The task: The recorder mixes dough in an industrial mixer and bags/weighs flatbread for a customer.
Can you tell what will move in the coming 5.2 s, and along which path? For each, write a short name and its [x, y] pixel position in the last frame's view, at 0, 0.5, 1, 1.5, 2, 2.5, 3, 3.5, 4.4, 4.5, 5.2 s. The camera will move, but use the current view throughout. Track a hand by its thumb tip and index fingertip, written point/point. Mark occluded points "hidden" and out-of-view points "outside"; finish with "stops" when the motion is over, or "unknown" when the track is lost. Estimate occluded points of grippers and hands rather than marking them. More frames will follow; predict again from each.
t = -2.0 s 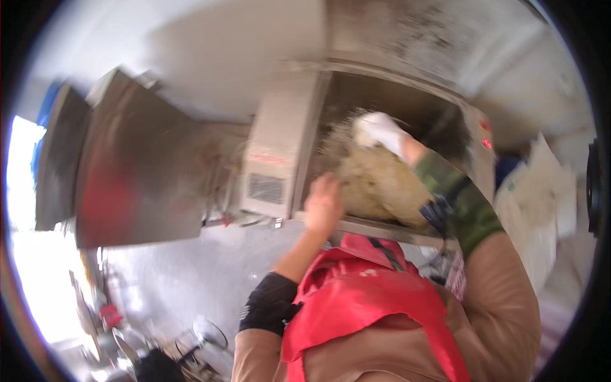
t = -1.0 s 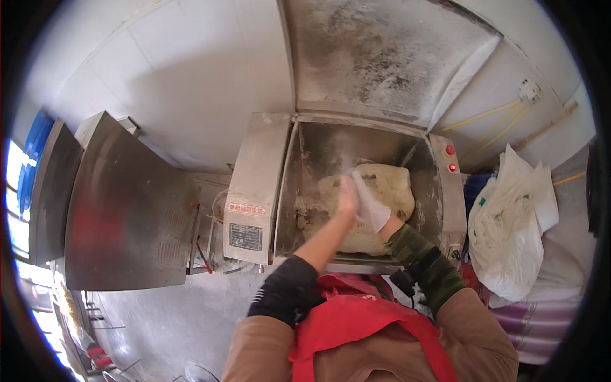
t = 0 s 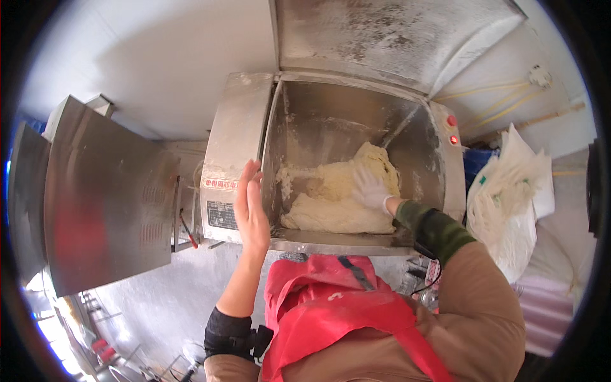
left hand: [256, 184]/[254, 164] [235, 273]/[230, 267] [227, 359]/[220, 355] [157, 355]/[155, 352] [116, 354]/[117, 354] [97, 352]/[97, 352] outside outside outside outside outside
right hand: [354, 194]/[357, 174] [347, 104]/[334, 109] [208, 294]/[202, 293] [134, 313]/[138, 311] [96, 342]/[98, 342] [76, 319]/[78, 318] [78, 358]/[80, 357] [82, 354]/[84, 353] [85, 359]/[87, 358] [86, 359]/[88, 358] [89, 366]/[89, 366]

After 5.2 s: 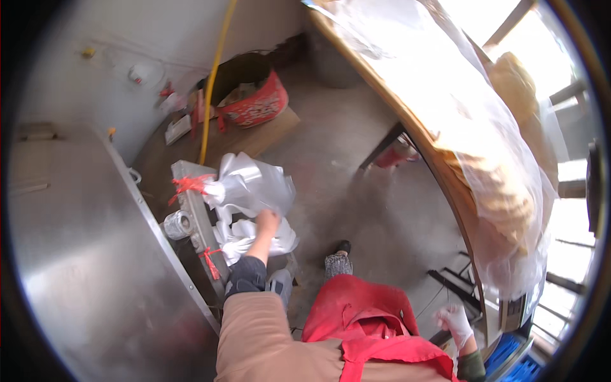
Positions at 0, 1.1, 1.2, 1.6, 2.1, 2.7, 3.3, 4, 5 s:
clear plastic bag: [256, 186] [459, 340] [459, 342] [462, 360] [461, 366] [449, 380] [449, 381] [443, 344] [437, 296]
left hand: [275, 219]/[274, 222] [456, 339]/[455, 337] [458, 338]/[456, 336] [468, 353]/[469, 351] [469, 358]/[470, 357] outside/[451, 378] [448, 380]/[447, 376] [462, 294]/[462, 293] [437, 296]/[437, 290]
right hand: [440, 312]/[436, 316] [446, 354]/[466, 343] [446, 355]/[464, 345] [459, 364]/[454, 363] [455, 372]/[450, 371] [455, 377]/[451, 377] [455, 381]/[448, 376] [438, 374]/[436, 376] [433, 364]/[431, 365]

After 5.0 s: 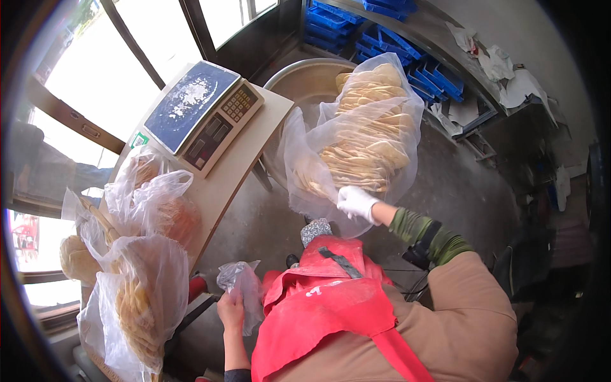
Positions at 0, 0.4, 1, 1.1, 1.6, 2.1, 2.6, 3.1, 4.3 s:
clear plastic bag: [243, 288] [236, 266] [247, 280] [248, 280] [249, 237] [287, 201] [264, 97] [201, 118] [206, 104]
white mesh cover cloth: [358, 141] [366, 91] [365, 83] stops
large stack of flatbreads: hidden [353, 164] [345, 173] [345, 174] [345, 158] [357, 126] [342, 121] [271, 85] [201, 81]
left hand: [240, 294]/[236, 294] [235, 270]/[231, 270] [247, 292]/[241, 290] [248, 292]/[241, 289] [241, 230]/[239, 228] [284, 186]/[281, 188] [261, 93]/[257, 86] [175, 116]/[172, 106] [179, 173]/[177, 173]
right hand: [341, 200]/[345, 198] [392, 28]/[399, 22] [351, 189]/[343, 163] [350, 189]/[343, 164] [350, 160]/[348, 137] [374, 125]/[365, 114] [372, 111]/[330, 110] [300, 74]/[282, 80] [225, 72]/[219, 72]

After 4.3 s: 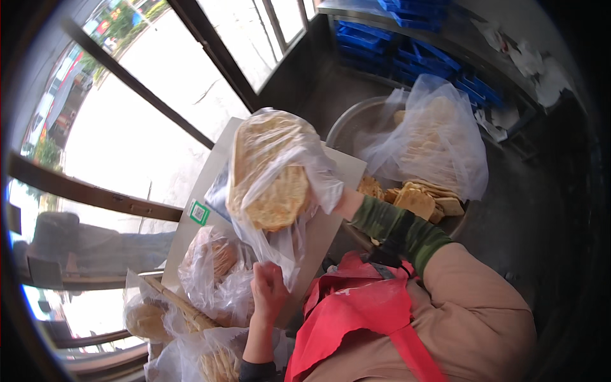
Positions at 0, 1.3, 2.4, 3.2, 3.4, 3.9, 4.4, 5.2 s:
clear plastic bag: [272, 181] [259, 183] [258, 170] [244, 173] stops
white mesh cover cloth: [205, 355] [205, 355] [205, 355] [205, 355] [205, 355] [205, 355] [218, 363] outside
large stack of flatbreads: [270, 172] [231, 178] stops
small stack of flatbreads: [420, 199] [426, 201] [281, 184] [250, 171] stops
left hand: [268, 272]/[266, 272] [260, 250]/[254, 245] [237, 247]/[240, 234] [229, 251]/[215, 239] [211, 276]/[210, 258] [237, 288]/[236, 274] [246, 347]/[229, 339] outside
right hand: [295, 157]/[285, 153] [421, 208]/[420, 197] [279, 133]/[272, 138] [293, 148]/[282, 160] [378, 166]/[374, 186] [412, 243]/[417, 248] [391, 243]/[391, 241] [184, 323]/[186, 320]

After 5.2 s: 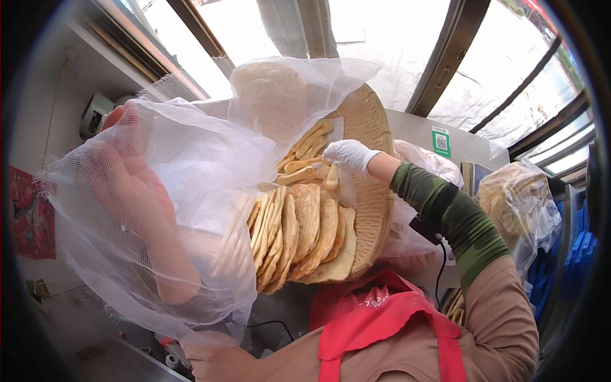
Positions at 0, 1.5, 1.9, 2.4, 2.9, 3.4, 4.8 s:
clear plastic bag: [517, 205] [517, 205] [517, 205] [517, 205] [532, 217] [521, 202] [559, 196]
white mesh cover cloth: [162, 201] [357, 209] [317, 188] stops
large stack of flatbreads: [511, 202] [511, 202] [511, 202] [511, 202] [529, 214] [513, 211] [553, 214]
small stack of flatbreads: [527, 230] [527, 230] [527, 230] [527, 230] [550, 236] [536, 206] [581, 201]
long baked breadsticks: [310, 170] [576, 267] [543, 249] [550, 239] [547, 227] hidden hidden
left hand: [110, 128]/[120, 114] [407, 178]/[427, 175] [529, 236]/[539, 233] [509, 277]/[533, 264] [536, 235]/[530, 239] [527, 133]/[529, 136] unknown
right hand: [334, 162]/[335, 162] [566, 276]/[552, 263] [534, 237]/[525, 226] [539, 243]/[564, 233] [577, 215]/[575, 207] [582, 193]/[586, 178] unknown

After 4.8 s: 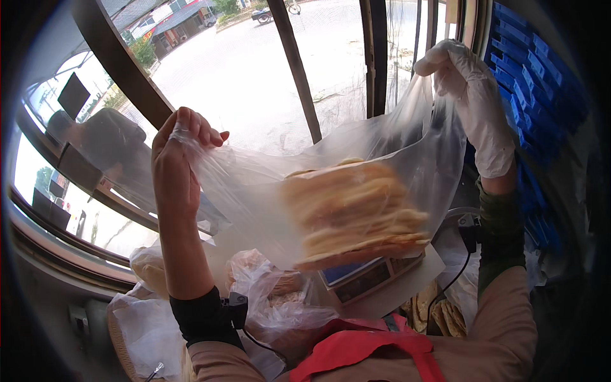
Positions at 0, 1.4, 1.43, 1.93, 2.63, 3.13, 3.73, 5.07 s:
clear plastic bag: [348, 196] [359, 234] [362, 236] [354, 231] [357, 236] [352, 234] [322, 164] [302, 198]
large stack of flatbreads: [353, 224] [359, 245] [361, 246] [352, 242] [358, 245] [353, 241] [324, 172] [303, 202]
brown-framed sliding window: [129, 76] [129, 76] [129, 76] [129, 76] [129, 76] [129, 76] [185, 145] [112, 187]
left hand: [194, 119]/[201, 138] [347, 154]/[361, 175] [346, 153]/[360, 175] [344, 196]/[344, 189] [293, 248]/[291, 249] [328, 188]/[335, 187] [213, 154]/[202, 137] [170, 208]/[161, 194]
right hand: [451, 58]/[428, 66] [350, 160]/[353, 165] [351, 158]/[355, 164] [351, 172]/[334, 172] [407, 190]/[406, 194] [356, 178]/[361, 175] [278, 107]/[292, 100] [271, 181]/[279, 157]

